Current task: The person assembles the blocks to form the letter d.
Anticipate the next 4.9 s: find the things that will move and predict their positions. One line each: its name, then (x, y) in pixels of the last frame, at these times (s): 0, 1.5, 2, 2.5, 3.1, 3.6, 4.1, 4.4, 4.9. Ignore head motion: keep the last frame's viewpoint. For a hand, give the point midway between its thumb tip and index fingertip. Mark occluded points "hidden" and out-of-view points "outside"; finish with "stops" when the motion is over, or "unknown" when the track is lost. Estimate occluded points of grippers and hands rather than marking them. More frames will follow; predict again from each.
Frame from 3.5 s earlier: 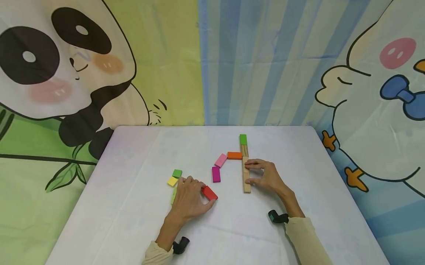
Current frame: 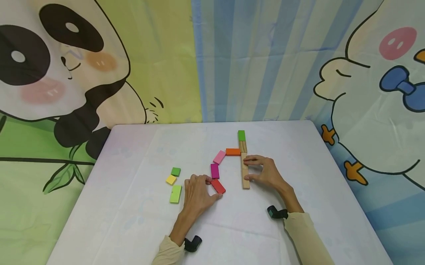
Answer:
light green rectangular block: (175, 194) (175, 194) (176, 194) (182, 190) (210, 194) (222, 201) (227, 208) stops
left hand: (214, 189) (178, 194) (173, 195) (181, 193) (211, 196) (223, 206) (227, 213) (225, 211) (223, 211)

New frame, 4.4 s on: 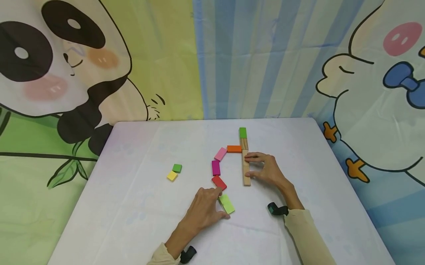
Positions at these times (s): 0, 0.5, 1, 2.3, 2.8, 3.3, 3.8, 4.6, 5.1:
light green rectangular block: (227, 204) (228, 202) (230, 199) (233, 196) (234, 196) (234, 195) (234, 194) stops
left hand: (226, 207) (224, 208) (226, 204) (228, 200) (230, 192) stops

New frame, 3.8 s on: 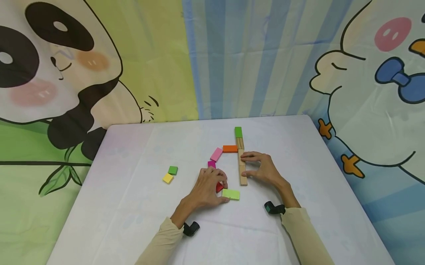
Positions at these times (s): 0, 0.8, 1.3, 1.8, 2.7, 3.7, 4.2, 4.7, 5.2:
yellow square block: (168, 178) (168, 178) (168, 178) (168, 178) (168, 178) (168, 178) (167, 181) (173, 184) (203, 184)
left hand: (226, 195) (226, 194) (226, 193) (226, 193) (207, 178) (165, 180) (164, 184) (171, 188) (201, 189)

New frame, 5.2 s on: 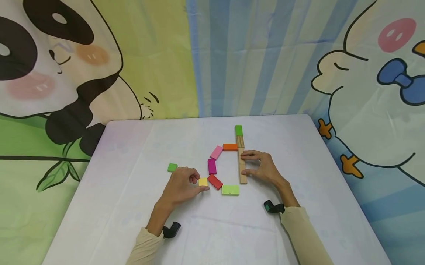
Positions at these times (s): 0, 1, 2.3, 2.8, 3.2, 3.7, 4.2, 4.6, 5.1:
yellow square block: (203, 182) (241, 189) (243, 189) (244, 189) (243, 190) (242, 189) stops
left hand: (201, 187) (240, 191) (240, 192) (239, 191) (239, 191) (237, 191) (235, 190) (235, 190) (230, 179)

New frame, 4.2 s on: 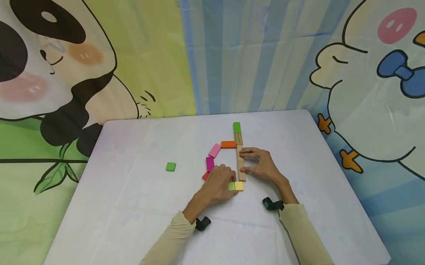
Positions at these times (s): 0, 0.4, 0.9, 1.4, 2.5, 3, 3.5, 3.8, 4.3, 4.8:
left hand: (234, 188) (234, 188) (229, 177) (203, 163) (233, 187) (233, 187) (232, 187) (228, 182) (177, 167) (169, 169)

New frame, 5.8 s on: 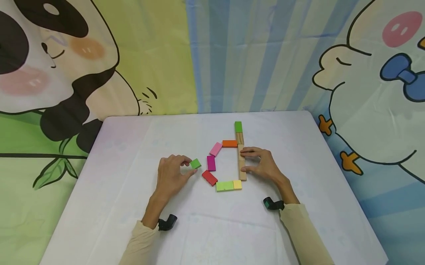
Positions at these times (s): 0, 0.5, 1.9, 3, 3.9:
green square block: (195, 164) (237, 179) (245, 184) stops
left hand: (191, 167) (233, 182) (240, 186) (239, 185) (210, 171)

